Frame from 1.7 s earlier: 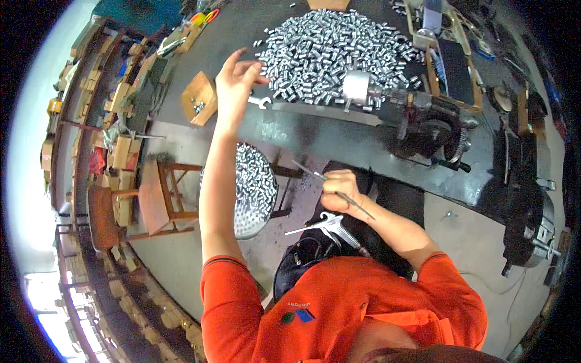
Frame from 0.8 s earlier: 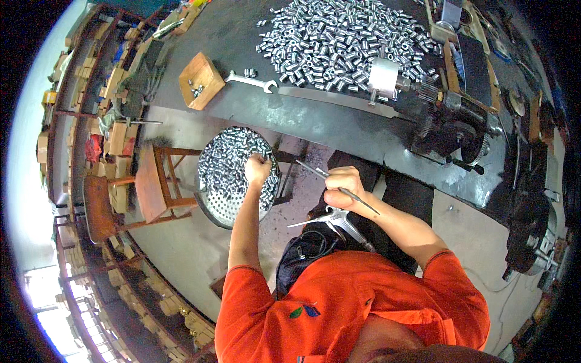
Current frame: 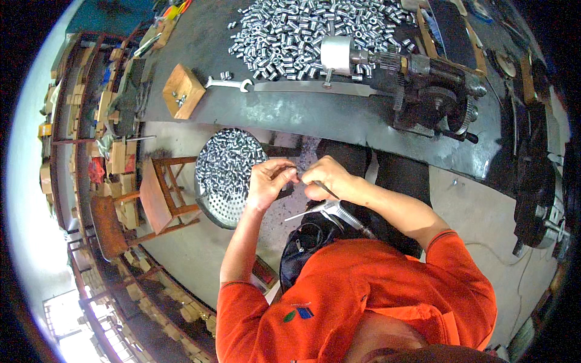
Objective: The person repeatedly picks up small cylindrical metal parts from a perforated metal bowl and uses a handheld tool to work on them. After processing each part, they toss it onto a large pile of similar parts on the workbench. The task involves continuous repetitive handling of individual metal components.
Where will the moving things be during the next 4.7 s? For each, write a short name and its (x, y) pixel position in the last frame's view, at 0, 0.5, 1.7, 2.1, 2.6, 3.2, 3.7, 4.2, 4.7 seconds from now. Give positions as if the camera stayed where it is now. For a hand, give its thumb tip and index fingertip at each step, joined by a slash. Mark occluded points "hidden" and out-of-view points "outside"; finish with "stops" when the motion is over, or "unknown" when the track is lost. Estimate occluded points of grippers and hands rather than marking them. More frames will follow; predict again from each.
thin metal file: (320, 184) (322, 169) (337, 165) (336, 161) (333, 168) (324, 181) (318, 182) (320, 178) (329, 175)
short metal plug gauge: (300, 175) (305, 159) (321, 149) (322, 148) (317, 154) (303, 169) (297, 173) (301, 172) (310, 164)
small cylindrical metal part: (293, 172) (269, 160) hidden hidden hidden hidden hidden hidden hidden
small cylindrical metal part: hidden hidden hidden hidden hidden (262, 169) (286, 171) (292, 167) (268, 164)
left hand: (292, 171)/(293, 166) (278, 163)/(276, 157) (240, 82)/(231, 68) (251, 179)/(246, 176) (257, 179)/(252, 178) (259, 170)/(261, 165) (281, 170)/(288, 167) (294, 172)/(293, 161) (271, 167)/(270, 161)
right hand: (309, 190)/(322, 182) (317, 185)/(331, 177) (324, 178)/(340, 169) (331, 169)/(336, 168) (322, 177)/(336, 172) (311, 191)/(326, 182) (310, 192)/(319, 186) (311, 188)/(320, 184) (320, 191)/(335, 179)

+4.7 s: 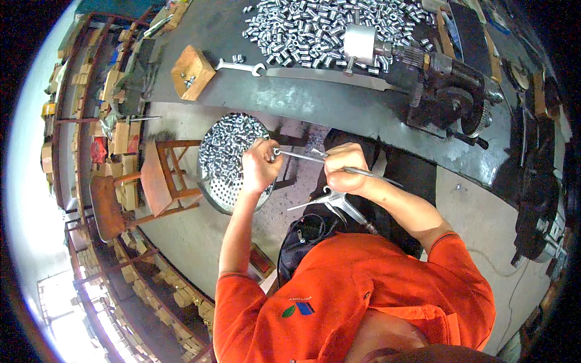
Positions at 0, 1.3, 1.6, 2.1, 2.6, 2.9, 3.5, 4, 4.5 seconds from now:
thin metal file: (338, 166) (338, 169) (337, 167) (334, 169) (327, 175) (326, 177) (325, 170) (336, 167) (334, 165)
short metal plug gauge: (320, 153) (321, 154) (320, 152) (315, 155) (307, 161) (306, 164) (308, 162) (315, 154) (322, 157)
small cylindrical metal part: hidden hidden hidden hidden (279, 158) (295, 162) (291, 157) (278, 156) (274, 123)
left hand: (278, 154)/(277, 148) (259, 162)/(254, 159) (267, 161)/(258, 166) (267, 166)/(265, 165) (277, 163)/(276, 155) (288, 161)/(295, 157) (298, 163)/(297, 153) (282, 160)/(282, 152) (280, 125)/(275, 117)
right hand: (328, 182)/(343, 172) (324, 181)/(343, 172) (325, 179)/(343, 170) (323, 179)/(340, 171) (316, 184)/(328, 178) (315, 186)/(326, 179) (319, 179)/(331, 175) (327, 182)/(341, 173) (326, 183)/(346, 174)

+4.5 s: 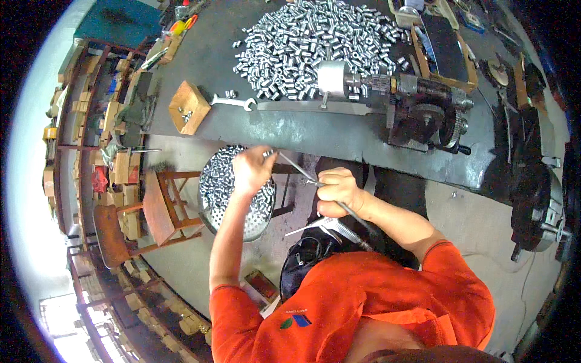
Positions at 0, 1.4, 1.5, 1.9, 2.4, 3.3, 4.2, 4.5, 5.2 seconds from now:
short metal plug gauge: (313, 182) (309, 178) (307, 181) (301, 189) (303, 188) (311, 177) (309, 178) (308, 176) (301, 188)
small cylindrical metal part: hidden hidden (272, 182) (294, 187) (295, 182) (270, 166) hidden hidden hidden
small cylindrical metal part: hidden hidden hidden hidden hidden hidden hidden (266, 182) (294, 187)
left hand: (274, 155)/(269, 147) (267, 186)/(268, 185) (264, 183)/(268, 178) (290, 184)/(293, 182) (298, 186)/(298, 178) (275, 168)/(271, 160) (266, 190)/(261, 184) (268, 184)/(263, 179) (296, 191)/(294, 182)
right hand: (318, 206)/(337, 197) (316, 200)/(331, 192) (314, 203)/(328, 195) (311, 207)/(322, 200) (312, 204)/(322, 199) (319, 202)/(334, 191) (317, 199)/(331, 191) (315, 197)/(330, 190) (312, 205)/(321, 199)

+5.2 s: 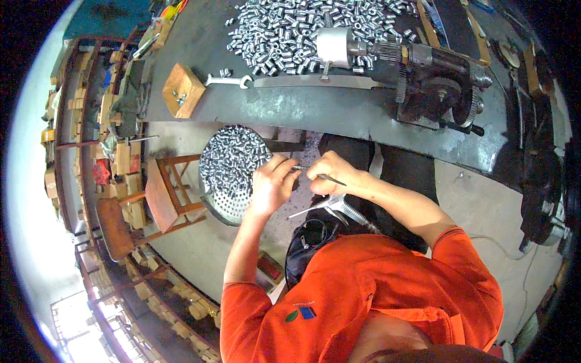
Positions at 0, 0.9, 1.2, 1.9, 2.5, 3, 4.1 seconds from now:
thin metal file: (320, 175) (322, 173) (325, 162) (332, 162) (334, 171) (332, 173) (328, 173)
short metal plug gauge: (303, 169) (305, 161) (306, 158) (310, 151) (315, 159) (315, 160) (309, 160)
small cylindrical metal part: (295, 168) (301, 160) (275, 154) (274, 164) hidden hidden hidden
left hand: (297, 172)/(295, 163) (302, 160)/(303, 157) (282, 157)/(283, 151) (281, 163)/(279, 154) (256, 50)/(247, 43) (246, 159)/(245, 152) (258, 160)/(259, 159)
right hand: (315, 187)/(325, 180) (315, 184)/(322, 178) (320, 175)/(330, 180) (321, 179)/(334, 172) (322, 184)/(340, 175) (321, 185)/(339, 174) (318, 185)/(333, 176)

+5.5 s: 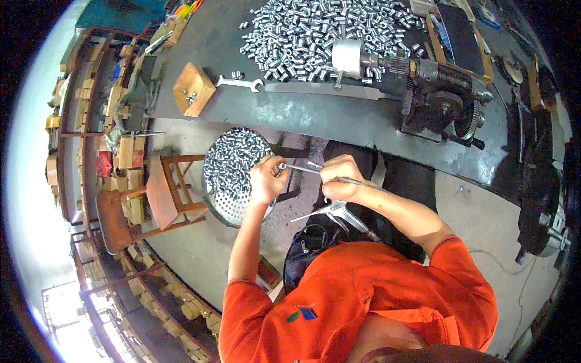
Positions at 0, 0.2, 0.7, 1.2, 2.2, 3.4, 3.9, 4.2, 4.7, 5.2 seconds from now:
small cylindrical metal part: (281, 166) (289, 168) (268, 75) hidden hidden hidden hidden hidden hidden hidden
small cylindrical metal part: hidden hidden hidden hidden (268, 168) (292, 163) (281, 165) (300, 163) hidden hidden
left hand: (284, 170)/(283, 163) (293, 171)/(293, 163) (271, 83)/(262, 76) (253, 155)/(252, 153) (260, 160)/(262, 158) (297, 169)/(295, 160) (285, 169)/(284, 161) (299, 167)/(300, 157) (245, 53)/(236, 41) (272, 167)/(270, 171)

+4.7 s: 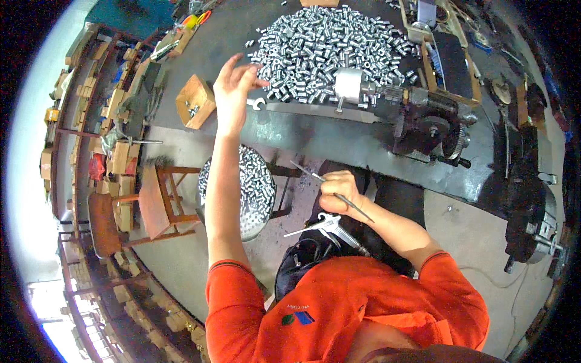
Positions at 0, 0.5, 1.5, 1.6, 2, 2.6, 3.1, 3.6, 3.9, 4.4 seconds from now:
thin metal file: (332, 191) (331, 194) (324, 202) (322, 202) (325, 201) (335, 206) (355, 219) (369, 231) (350, 266) (365, 266)
short metal plug gauge: (319, 178) (315, 180) (304, 189) (304, 190) (305, 189) hidden hidden hidden hidden (356, 247)
silver air blow gun: (330, 225) (330, 225) (330, 225) (330, 225) (330, 225) (330, 225) (332, 223) (345, 222) (321, 254) (343, 255)
small cylindrical metal part: hidden hidden (295, 187) (295, 187) (296, 186) (309, 192) (304, 221) (317, 207) (312, 223) (298, 211)
left hand: (252, 72)/(244, 59) (266, 184)/(264, 188) (293, 193)/(294, 183) (293, 192)/(295, 184) (295, 185)/(298, 183) (301, 182)/(304, 182) (308, 215)/(303, 222) (318, 207)/(315, 204) (316, 218)/(315, 215) (294, 199)/(301, 208)
right hand: (321, 204)/(337, 195) (319, 205)/(335, 196) (314, 208)/(325, 201) (314, 208)/(325, 202) (316, 209)/(325, 203) (323, 212)/(337, 208) (352, 245)/(366, 243) (355, 241)/(356, 242) (340, 275)/(349, 270) (352, 275)/(363, 270)

